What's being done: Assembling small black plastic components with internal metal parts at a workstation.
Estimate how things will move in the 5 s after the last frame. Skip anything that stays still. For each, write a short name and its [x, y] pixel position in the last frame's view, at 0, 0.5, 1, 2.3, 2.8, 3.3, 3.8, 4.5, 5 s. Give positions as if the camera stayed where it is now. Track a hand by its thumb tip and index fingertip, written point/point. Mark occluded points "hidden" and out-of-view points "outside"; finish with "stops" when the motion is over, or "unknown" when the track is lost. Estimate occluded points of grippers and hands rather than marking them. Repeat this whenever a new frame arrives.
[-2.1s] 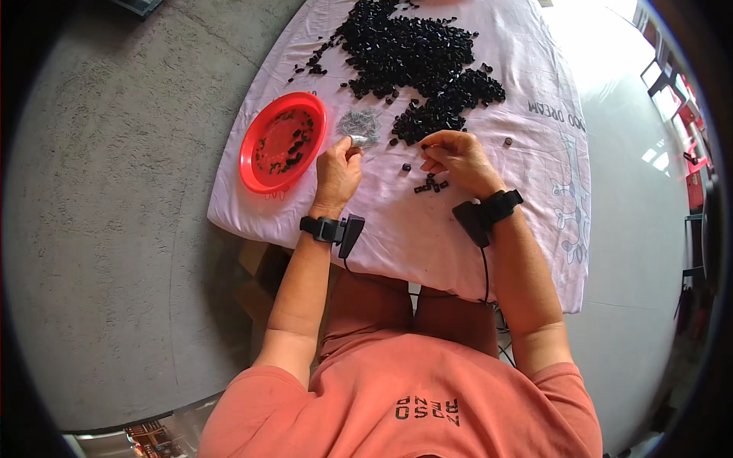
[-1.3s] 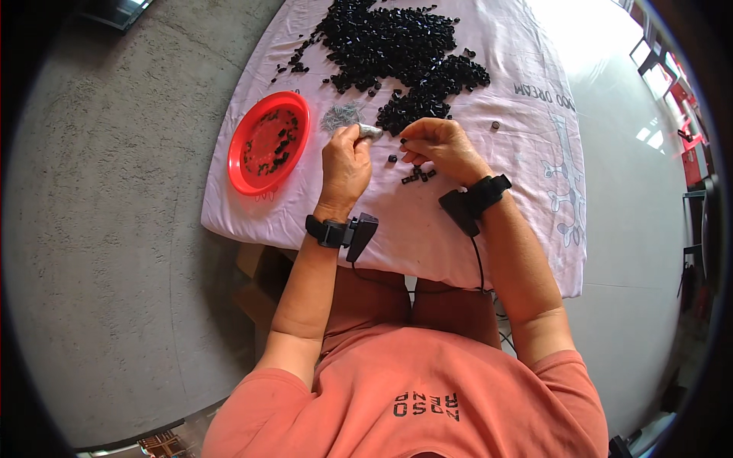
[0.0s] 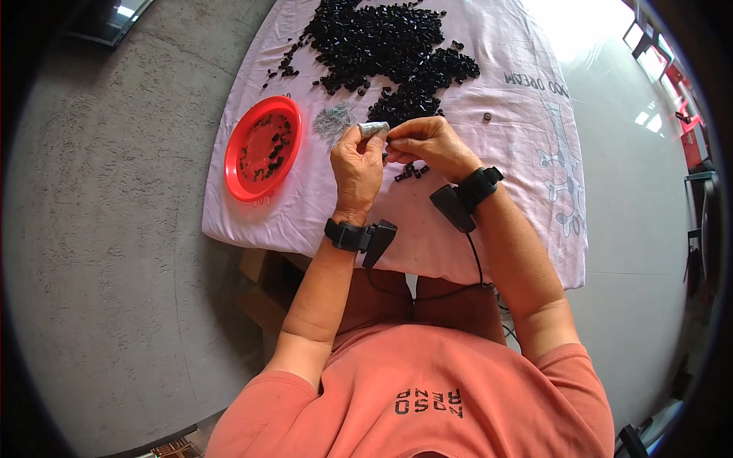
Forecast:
black plastic square housing: [385, 157] [385, 157] [385, 157] [381, 147] [381, 143] stops
left hand: [382, 132]/[382, 128] [386, 133]/[387, 128] [384, 133]/[385, 132] [379, 150]/[381, 142] [378, 143]/[381, 133] stops

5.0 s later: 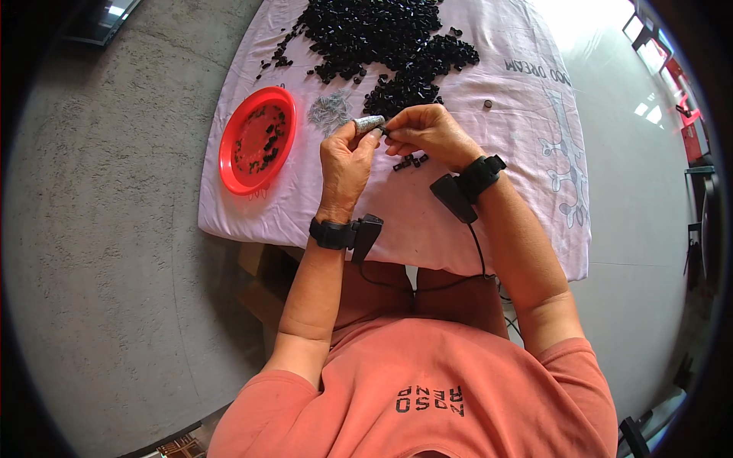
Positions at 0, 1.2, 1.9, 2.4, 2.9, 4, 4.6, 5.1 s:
black plastic clip piece: [386, 131] [387, 127] [387, 128] [389, 132] [388, 124] [392, 124] [361, 129] [350, 143]
black plastic square housing: [381, 129] [383, 127] [383, 129] [388, 133] [386, 125] [390, 125] [360, 129] [348, 143]
left hand: [377, 131]/[380, 123] [388, 141]/[381, 123] [384, 138]/[381, 125] [391, 141]/[387, 126] [392, 135]/[385, 127] [392, 131]/[386, 128] [369, 131]/[361, 131] [357, 149]/[349, 150]
right hand: [392, 131]/[386, 129] [390, 129]/[390, 122] [391, 125]/[389, 122] [390, 126]/[393, 121] [392, 121]/[393, 121] [395, 120]/[385, 119] [403, 124]/[399, 122] [416, 150]/[407, 144]

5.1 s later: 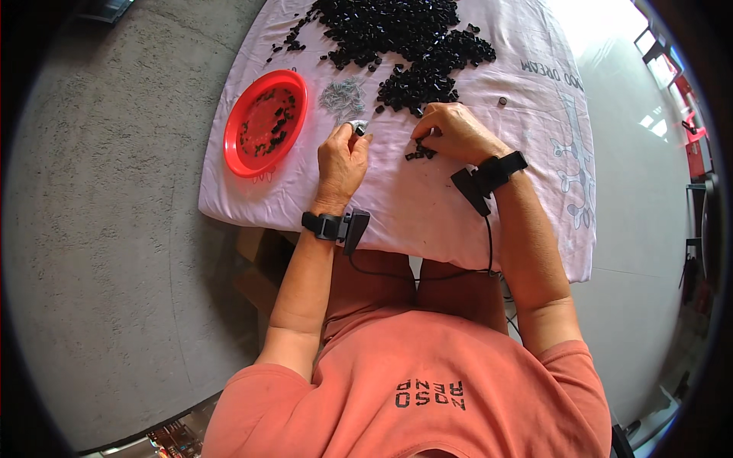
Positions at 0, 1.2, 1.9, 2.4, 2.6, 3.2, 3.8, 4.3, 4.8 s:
tiny metal spring: hidden hidden hidden hidden hidden hidden hidden [360, 134] [401, 113]
left hand: [368, 137]/[360, 138] [331, 115]/[327, 110] [367, 132]/[368, 125] [334, 129]/[333, 123] [337, 125]/[334, 124] [332, 132]/[332, 125] [345, 134]/[343, 130] [355, 132]/[351, 129] [392, 118]/[389, 111]
right hand: [428, 141]/[419, 135] [422, 138]/[422, 132] [422, 125]/[421, 124] [425, 117]/[421, 115] [427, 113]/[424, 111] [425, 116]/[423, 114] [422, 115]/[417, 112] [416, 119]/[412, 115] [414, 121]/[406, 117]

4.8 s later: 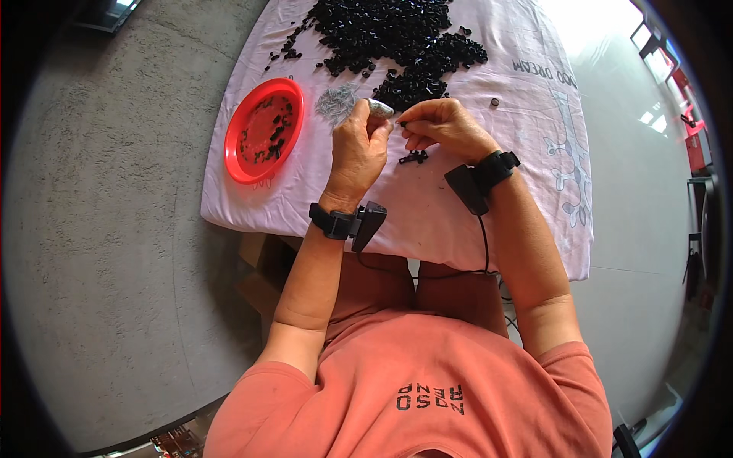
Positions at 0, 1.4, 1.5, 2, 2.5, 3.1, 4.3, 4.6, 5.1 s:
left hand: [385, 123]/[382, 116] [388, 127]/[389, 113] [390, 126]/[391, 111] [389, 127]/[391, 113] [372, 131]/[371, 127] [384, 139]/[378, 133] [384, 128]/[386, 119] stops
right hand: [407, 125]/[399, 122] [402, 133]/[396, 132] [402, 132]/[396, 134] [400, 134]/[398, 137] [402, 123]/[400, 125] [404, 123]/[399, 125] [399, 129]/[396, 132] stops

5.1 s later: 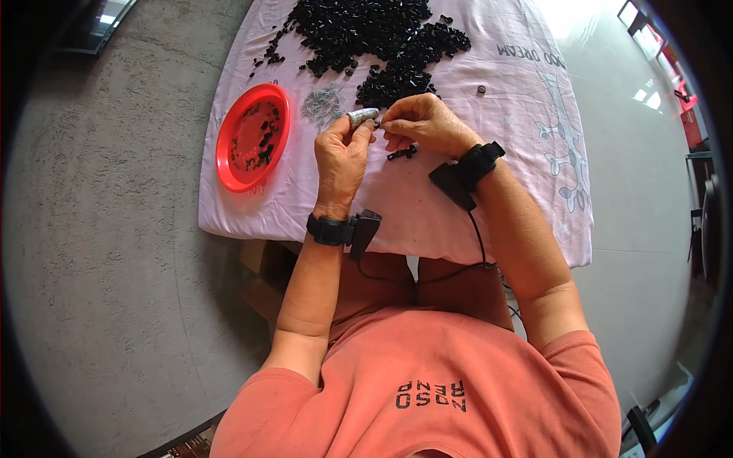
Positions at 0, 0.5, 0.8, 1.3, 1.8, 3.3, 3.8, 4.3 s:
black plastic clip piece: [380, 125] [380, 122] [380, 124] [381, 125] [381, 125] [385, 118] [379, 122] [362, 120]
right hand: [384, 125]/[381, 127] [385, 125]/[380, 125] [385, 127]/[379, 122] [385, 126]/[381, 120] [384, 129]/[381, 120] [389, 118]/[379, 107] [388, 116]/[376, 114] [404, 94]/[392, 89]

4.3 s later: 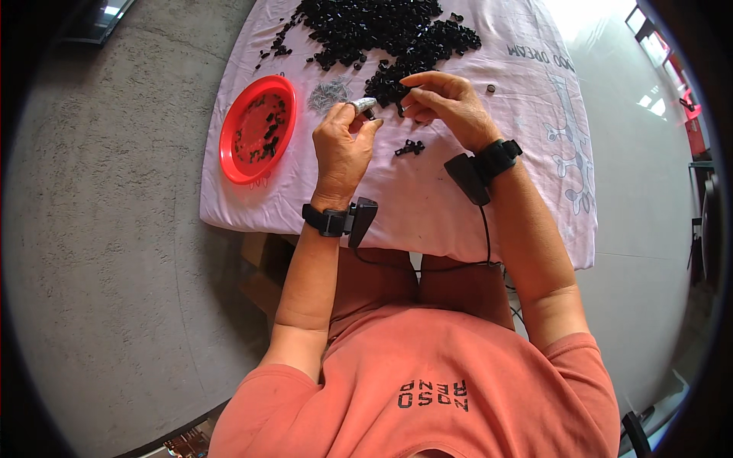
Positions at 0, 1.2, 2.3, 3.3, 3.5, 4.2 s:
black plastic clip piece: hidden [415, 113] [404, 109] [400, 112] [402, 112] hidden
left hand: [376, 122]/[370, 107] [356, 115]/[356, 110] [396, 107]/[396, 97] [329, 118]/[334, 117] [330, 121]/[336, 119] [339, 115]/[345, 109]
right hand: [414, 90]/[402, 84] [425, 116]/[422, 105] [407, 107]/[402, 104] [407, 108]/[399, 109] [407, 109]/[399, 110] unknown

